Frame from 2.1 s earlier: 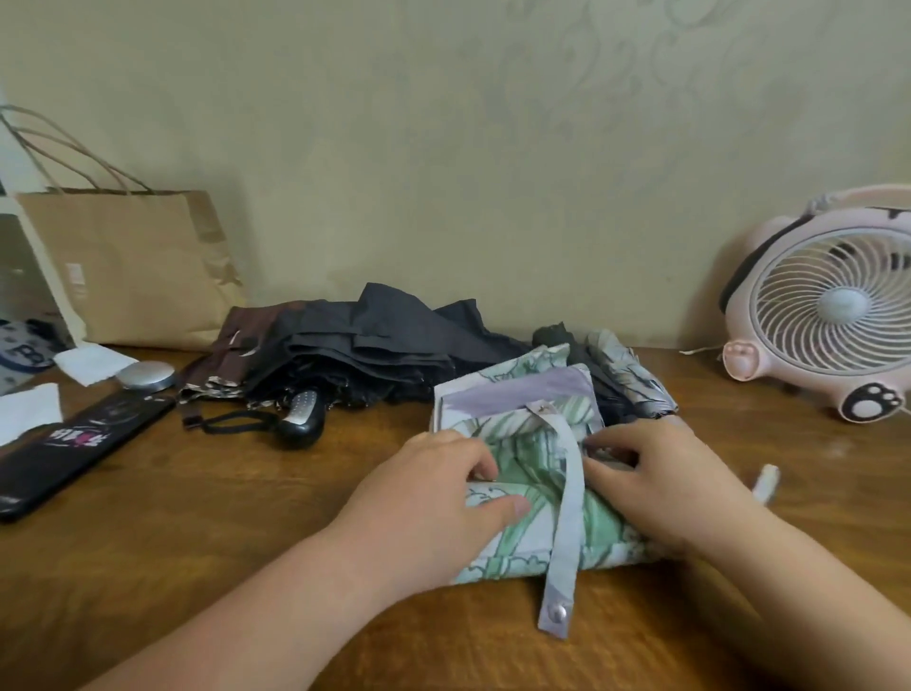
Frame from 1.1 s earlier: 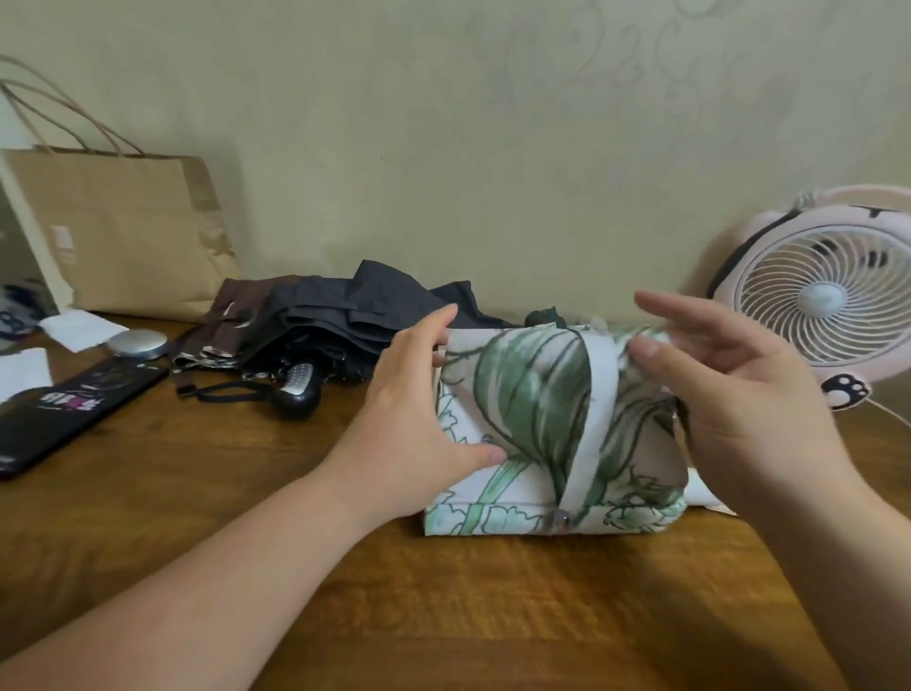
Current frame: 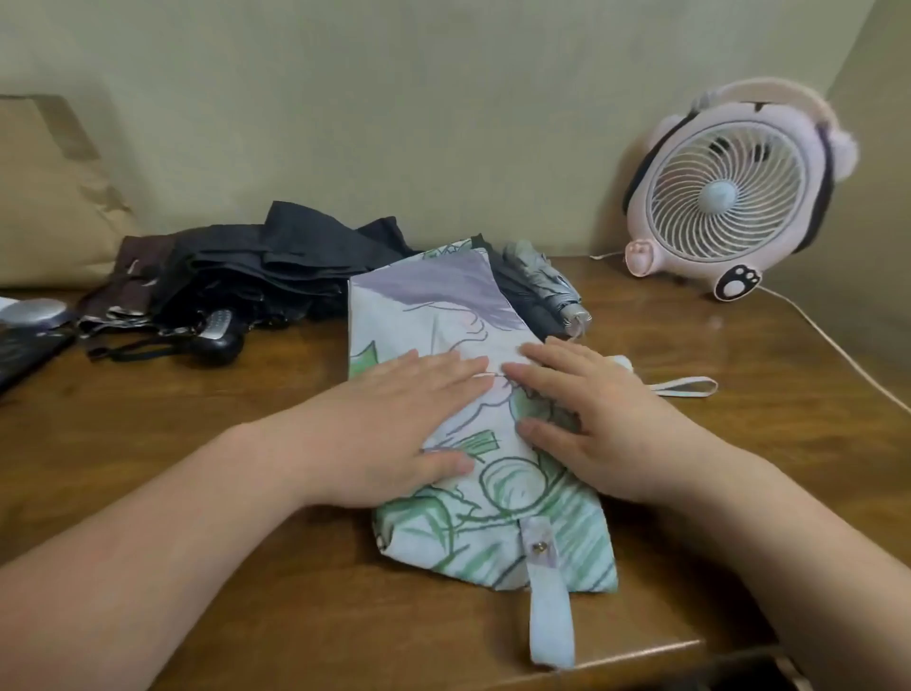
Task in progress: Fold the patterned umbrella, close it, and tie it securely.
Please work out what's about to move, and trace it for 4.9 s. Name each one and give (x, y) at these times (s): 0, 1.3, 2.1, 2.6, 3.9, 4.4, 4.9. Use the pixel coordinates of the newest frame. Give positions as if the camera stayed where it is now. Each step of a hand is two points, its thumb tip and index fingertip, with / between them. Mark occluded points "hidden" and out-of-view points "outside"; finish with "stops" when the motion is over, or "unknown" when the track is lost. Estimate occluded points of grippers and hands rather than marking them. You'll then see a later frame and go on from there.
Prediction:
white umbrella with green and purple pattern: (477, 406) (470, 400) (459, 395) (451, 390) (459, 418) (454, 422) (454, 426)
left hand: (478, 457)/(500, 372) (444, 389)/(458, 376) (393, 396)/(431, 372) (419, 510)/(390, 470) (439, 556)/(421, 531) (404, 566)/(394, 555) (393, 619)/(388, 500)
right hand: (521, 423)/(505, 360) (560, 401)/(526, 331) (570, 388)/(549, 341) (539, 451)/(509, 384) (446, 375)/(426, 331) stops

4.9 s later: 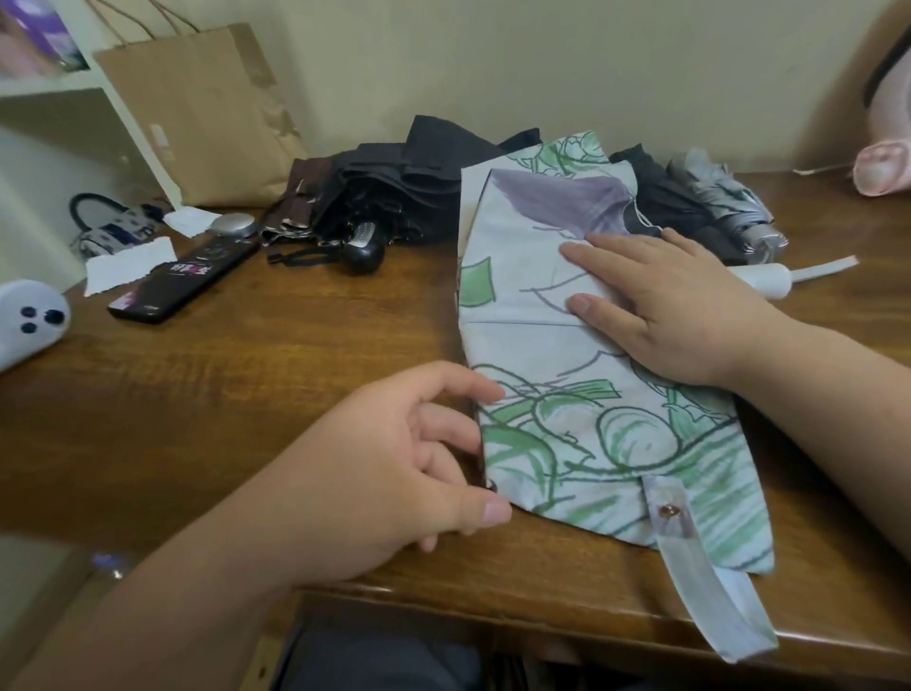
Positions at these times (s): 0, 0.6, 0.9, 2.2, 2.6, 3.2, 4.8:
left hand: (503, 517)/(508, 405) (464, 483)/(506, 452) (543, 361)/(555, 328) (501, 474)/(601, 365) (513, 483)/(590, 336) (504, 490)/(478, 426) (512, 508)/(520, 499)
right hand: (579, 293)/(567, 243) (577, 298)/(578, 246) (570, 310)/(578, 249) unknown

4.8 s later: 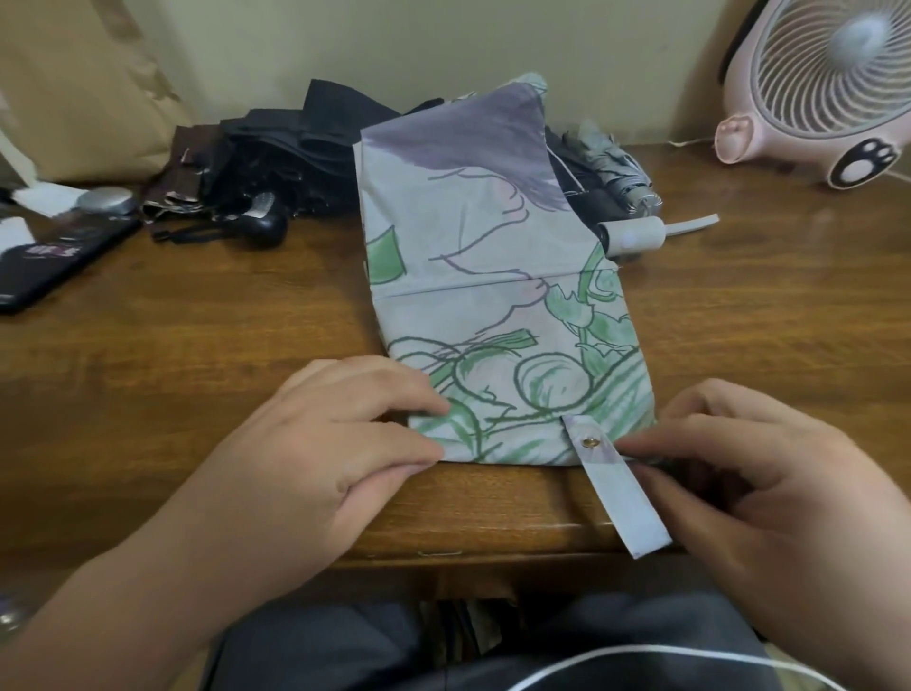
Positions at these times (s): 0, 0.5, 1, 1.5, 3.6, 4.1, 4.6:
white umbrella with green and purple pattern: (498, 292) (506, 288) hidden hidden (498, 217) (499, 271) (489, 279)
left hand: (424, 452)/(433, 444) (434, 442)/(454, 418) unknown

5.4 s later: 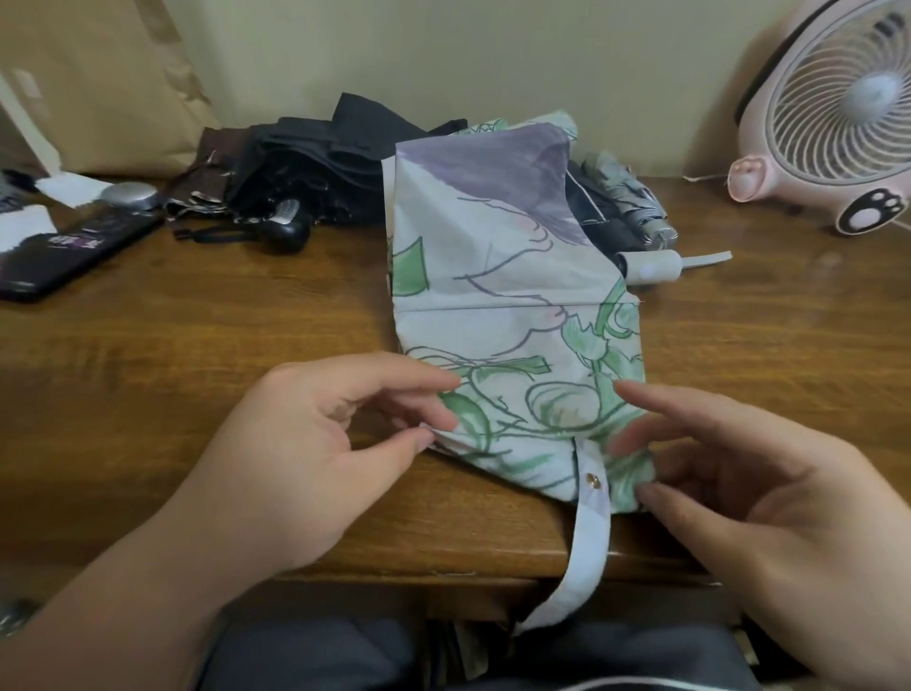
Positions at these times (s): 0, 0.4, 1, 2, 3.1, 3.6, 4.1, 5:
white umbrella with green and purple pattern: (515, 313) (520, 329) (514, 318) (512, 309) (513, 315) (518, 309) (536, 327) (533, 326)
left hand: (424, 437)/(458, 384) (442, 472)/(469, 455) (482, 433)/(502, 343) (438, 460)/(432, 368) (407, 436)/(428, 430) (420, 446)/(434, 434) (428, 464)/(461, 411) (416, 555)/(455, 455)
right hand: (637, 500)/(615, 405) (644, 525)/(640, 471) (517, 426)/(519, 321) (561, 425)/(520, 325) (559, 451)/(516, 341) unknown

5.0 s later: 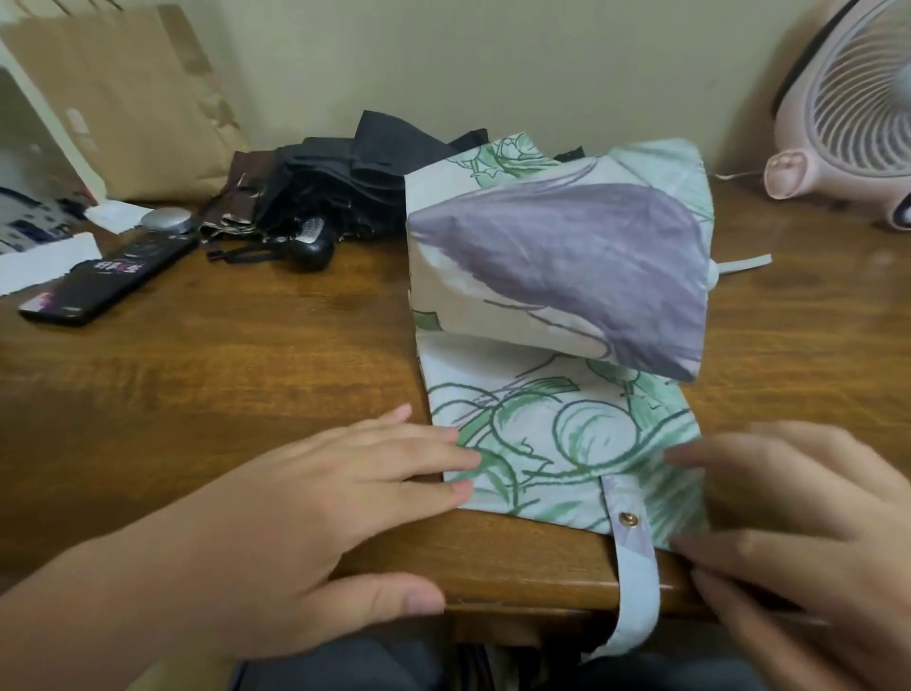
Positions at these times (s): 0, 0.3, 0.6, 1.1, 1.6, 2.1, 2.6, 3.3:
white umbrella with green and purple pattern: (558, 342) (559, 332) (562, 335) (550, 320) (552, 309) (553, 333) (565, 331) (547, 332)
left hand: (441, 580)/(479, 475) (444, 450)/(447, 429) (469, 315)/(472, 217) (423, 408)/(430, 421) (547, 312)/(550, 281) (594, 387)/(594, 320) (505, 410)/(550, 384) (465, 466)/(452, 384)
right hand: (687, 545)/(674, 554) (688, 446)/(680, 438) (611, 338)/(611, 294) (657, 440)/(638, 434) (633, 363)/(688, 407) (644, 407)/(685, 376) (649, 473)/(654, 388) (682, 505)/(657, 417)

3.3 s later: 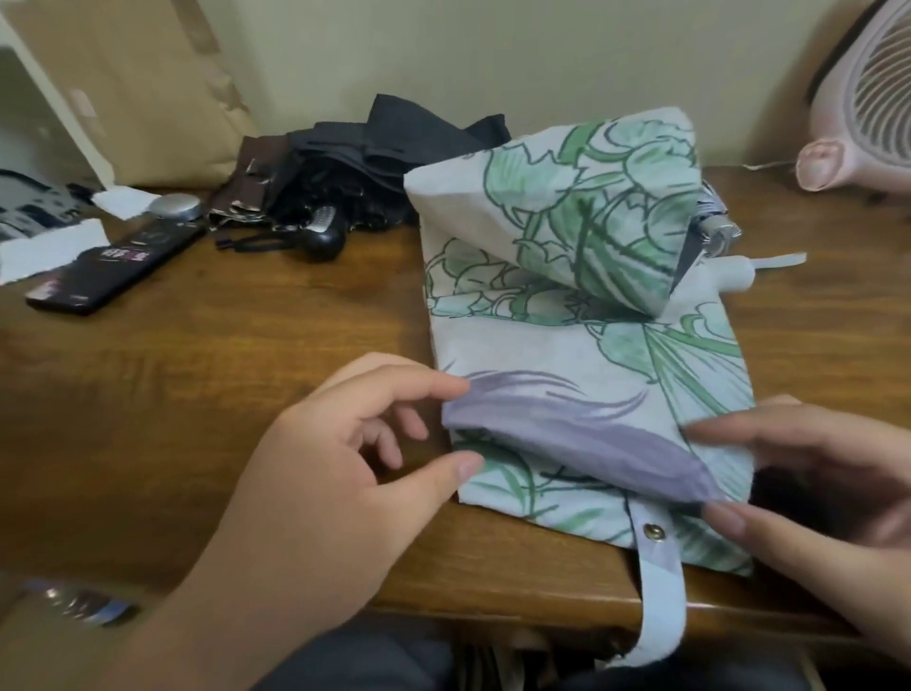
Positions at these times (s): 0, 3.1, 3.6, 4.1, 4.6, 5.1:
white umbrella with green and purple pattern: (576, 335) (575, 341) (547, 331) (575, 339) (591, 336) (594, 335)
right hand: (721, 525)/(692, 427) (710, 299)/(668, 206) (698, 280)/(653, 242) (760, 259)/(726, 260) (641, 400)/(660, 412) (664, 396)/(678, 351)

